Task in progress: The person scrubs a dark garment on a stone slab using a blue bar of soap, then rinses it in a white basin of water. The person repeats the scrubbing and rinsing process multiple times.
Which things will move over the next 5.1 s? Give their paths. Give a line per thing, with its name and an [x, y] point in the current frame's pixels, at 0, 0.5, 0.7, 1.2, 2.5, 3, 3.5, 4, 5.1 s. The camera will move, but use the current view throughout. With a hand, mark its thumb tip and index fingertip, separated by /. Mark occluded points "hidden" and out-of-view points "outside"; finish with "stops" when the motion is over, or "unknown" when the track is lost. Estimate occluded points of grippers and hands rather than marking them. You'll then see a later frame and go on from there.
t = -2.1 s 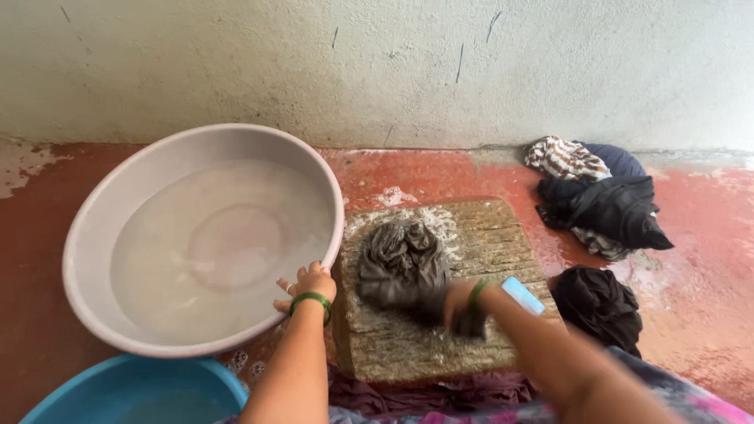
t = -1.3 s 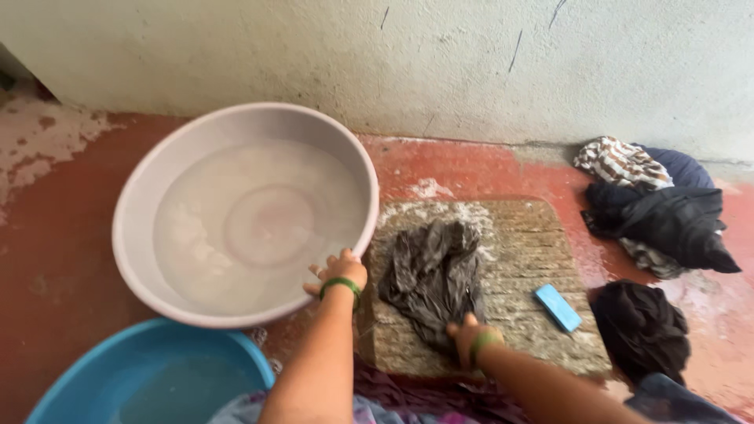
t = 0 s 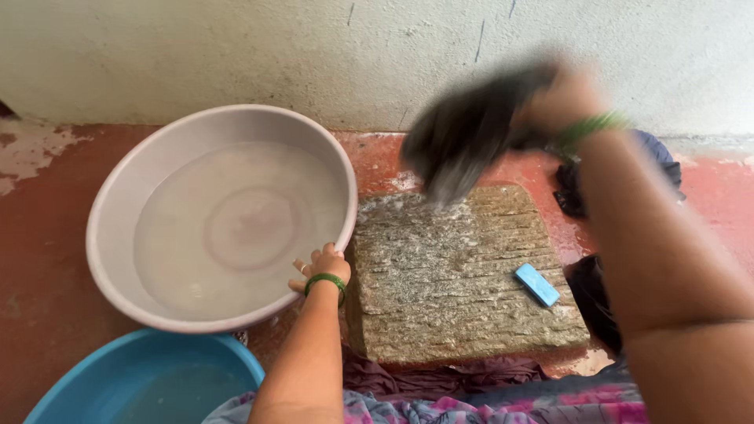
dark grey-brown garment: [471, 132] [412, 256] [415, 259] hidden [406, 262] [406, 262] [406, 262] [406, 262] [423, 262]
left hand: [338, 255]/[335, 247] [338, 258]/[334, 250] [337, 259]/[334, 252] [346, 240]/[345, 237] [289, 235]/[304, 240] [262, 251]/[269, 264] [255, 230]/[259, 234] [311, 211]/[317, 215] [439, 286]/[421, 255]
right hand: [513, 125]/[524, 112] [443, 272]/[433, 242] [456, 302]/[451, 283] [515, 52]/[507, 15] [429, 218]/[427, 213] [432, 218]/[430, 213] [411, 215]/[407, 210] [405, 216]/[402, 212] [443, 232]/[444, 226]

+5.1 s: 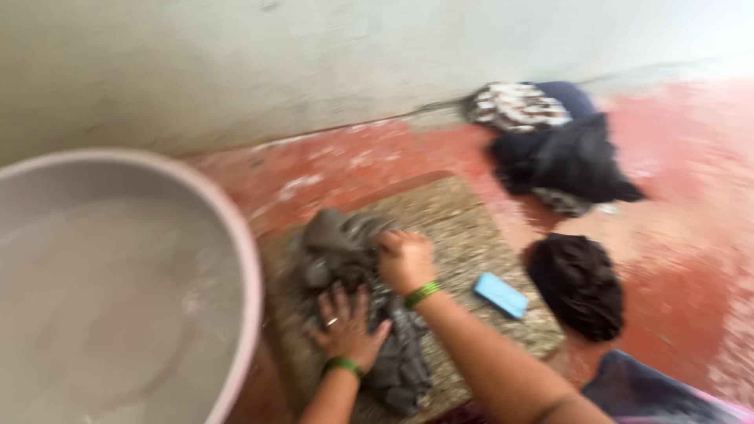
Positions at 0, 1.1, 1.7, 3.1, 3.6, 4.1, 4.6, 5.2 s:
dark grey-brown garment: [368, 300] [362, 298] [369, 312] [370, 312] [365, 322] [370, 329] [368, 328] [373, 349]
left hand: [392, 323]/[364, 286] [329, 249]/[312, 252] [333, 254]/[311, 257] [348, 259]/[334, 253] [352, 261]/[337, 258] [350, 261]/[336, 260] [353, 265]/[334, 257] [359, 292]/[343, 286]
right hand: [383, 255]/[383, 247] [357, 239]/[363, 224] [364, 254]/[369, 240] [354, 255]/[353, 243] [353, 259]/[353, 248] [356, 260]/[355, 250] [352, 262]/[351, 251] [356, 295]/[355, 280]

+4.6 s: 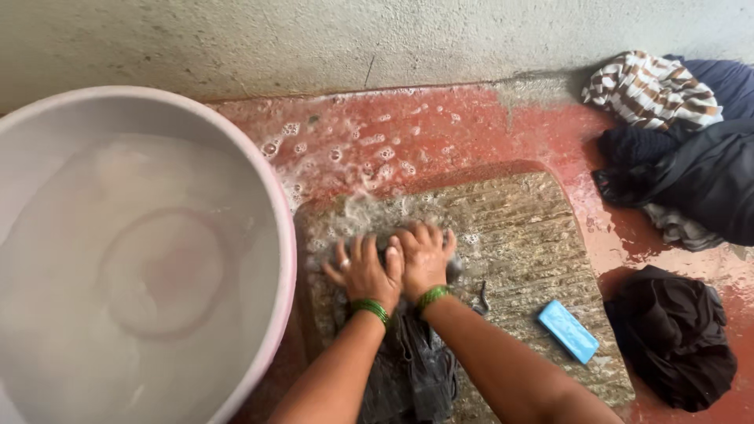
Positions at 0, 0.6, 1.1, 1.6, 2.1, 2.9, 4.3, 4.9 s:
dark grey-brown garment: [403, 332] [404, 357] [398, 353] [401, 350] [414, 365] [420, 369] [441, 386] [437, 371]
left hand: [397, 261]/[378, 246] [399, 292]/[383, 280] [392, 288]/[382, 275] [382, 241]/[364, 236] [420, 367]/[410, 364] [417, 337]/[407, 322] [397, 388]/[375, 365] [334, 332]/[320, 364]
right hand: [397, 255]/[397, 242] [395, 294]/[396, 276] [388, 287]/[394, 275] [390, 272]/[391, 257] [439, 334]/[447, 314] [416, 309]/[418, 303] [612, 327]/[595, 352] [568, 311]/[554, 314]

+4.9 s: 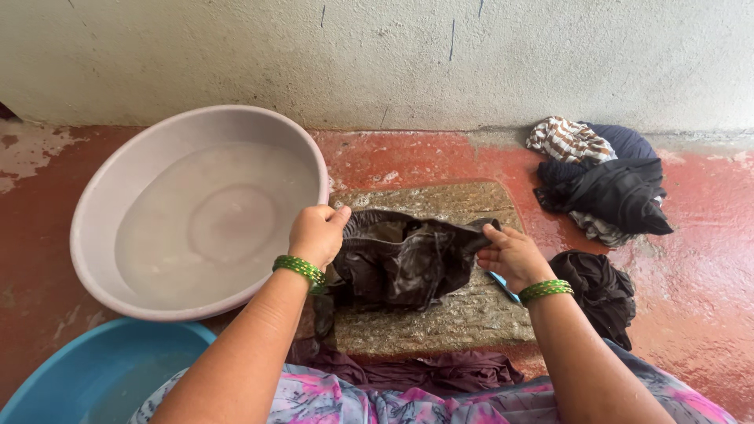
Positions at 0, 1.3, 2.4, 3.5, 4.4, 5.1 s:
dark grey-brown garment: [406, 259] [399, 309] [363, 285] [203, 214] [209, 194] [205, 201]
left hand: [348, 210]/[337, 234] [406, 280]/[381, 260] [341, 251]/[335, 253] [139, 192]/[143, 196] [222, 291]/[233, 259] [220, 281]/[206, 241]
right hand: [487, 225]/[483, 235] [402, 311]/[398, 314] [382, 290]/[387, 279] [342, 286]/[344, 267] [281, 244]/[278, 233] [276, 219]/[261, 207]

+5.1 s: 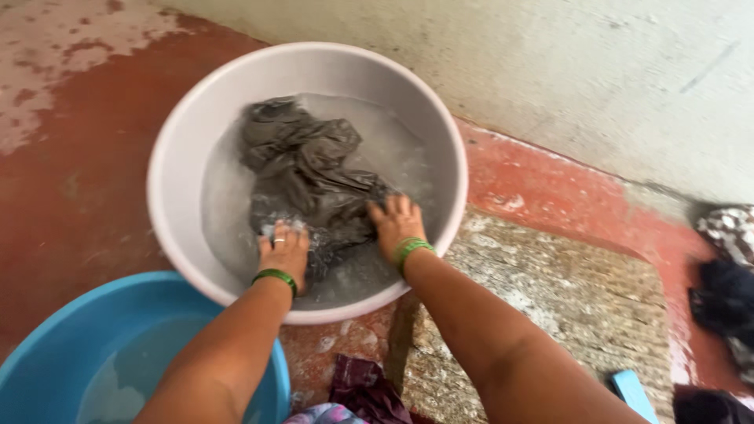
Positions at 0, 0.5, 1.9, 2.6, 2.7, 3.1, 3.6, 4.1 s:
dark grey-brown garment: [316, 183] [313, 190] [328, 180] [331, 186] [332, 186] [318, 193] [326, 192] [316, 205]
left hand: [303, 280]/[302, 227] [298, 269]/[296, 229] [288, 223]/[284, 201] [282, 219]/[273, 213] [289, 222]/[281, 216] [268, 217]/[257, 210] [296, 257]/[305, 245] [295, 288]/[299, 276]
right hand: [385, 230]/[372, 208] [378, 232]/[375, 224] [394, 225]/[384, 178] [400, 194]/[435, 178] [395, 196]/[430, 188] [387, 200]/[396, 185] [390, 240]/[379, 213] [387, 263]/[365, 239]

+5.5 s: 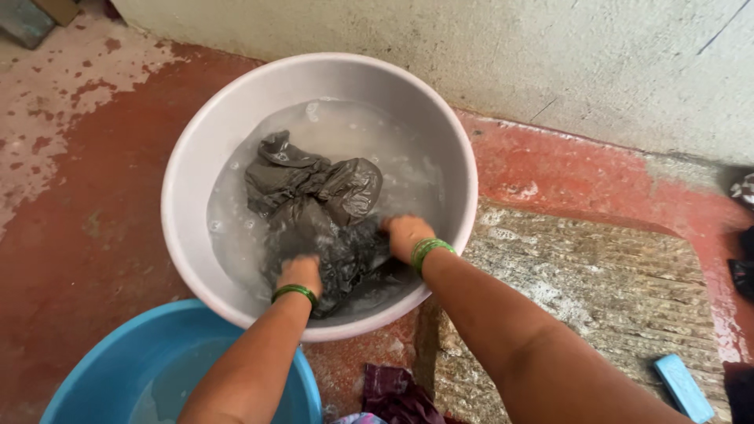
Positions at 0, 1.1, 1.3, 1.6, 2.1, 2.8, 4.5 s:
dark grey-brown garment: [320, 218] [315, 213] [315, 213] [320, 217] [296, 221] [310, 207] [336, 125]
left hand: [309, 281]/[318, 261] [312, 256]/[313, 237] [321, 291]/[328, 266] [287, 246]/[298, 232] [198, 192]/[210, 185] [325, 238]/[322, 224] [301, 283]/[287, 278]
right hand: [395, 242]/[384, 230] [399, 254]/[371, 218] [402, 269]/[383, 259] [396, 239]/[388, 227] [402, 273]/[369, 266] [342, 262]/[350, 236] [372, 38]/[368, 6]

